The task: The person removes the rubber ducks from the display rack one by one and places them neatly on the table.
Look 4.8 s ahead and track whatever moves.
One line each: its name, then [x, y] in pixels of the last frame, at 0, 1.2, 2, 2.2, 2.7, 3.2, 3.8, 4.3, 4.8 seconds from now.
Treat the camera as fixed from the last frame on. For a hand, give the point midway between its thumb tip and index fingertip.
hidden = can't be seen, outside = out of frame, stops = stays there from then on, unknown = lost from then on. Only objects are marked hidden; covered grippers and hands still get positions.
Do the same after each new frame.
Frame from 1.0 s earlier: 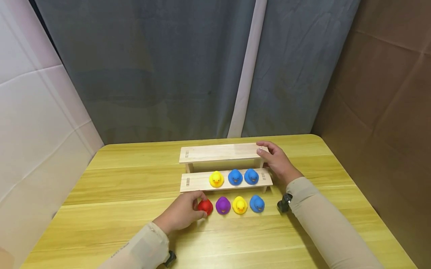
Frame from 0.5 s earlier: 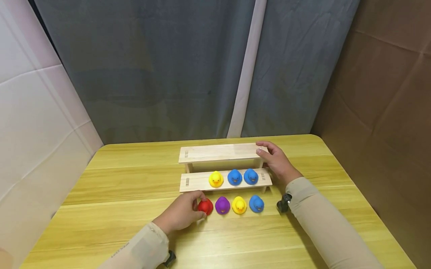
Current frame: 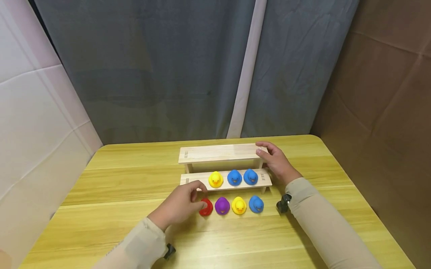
yellow rubber duck: [215, 179] [216, 179] [216, 180] [216, 180] [215, 183] [215, 189] [213, 197] [213, 205] [213, 211]
left hand: [198, 198] [206, 180] [208, 179] [209, 180] [207, 183] [207, 190] [205, 198] [205, 207] [205, 213]

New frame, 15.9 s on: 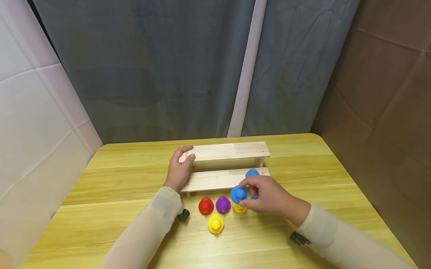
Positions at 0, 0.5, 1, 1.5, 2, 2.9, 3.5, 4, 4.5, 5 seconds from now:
blue rubber duck: [238, 195] [236, 208] [234, 216] [234, 219] stops
right hand: [230, 197] [227, 210] [224, 218] [224, 222] [222, 224] [224, 226] [228, 202] [242, 177] stops

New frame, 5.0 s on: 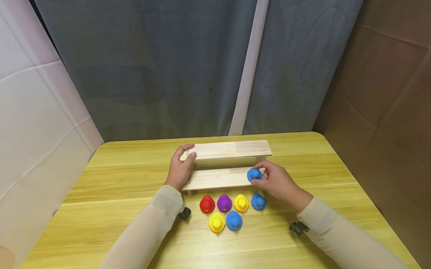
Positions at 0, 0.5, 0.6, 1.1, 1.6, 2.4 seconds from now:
blue rubber duck: [255, 176] [253, 178] [253, 180] [253, 195] [253, 205] [253, 217]
right hand: [243, 176] [243, 179] [242, 181] [242, 196] [242, 206] [241, 218]

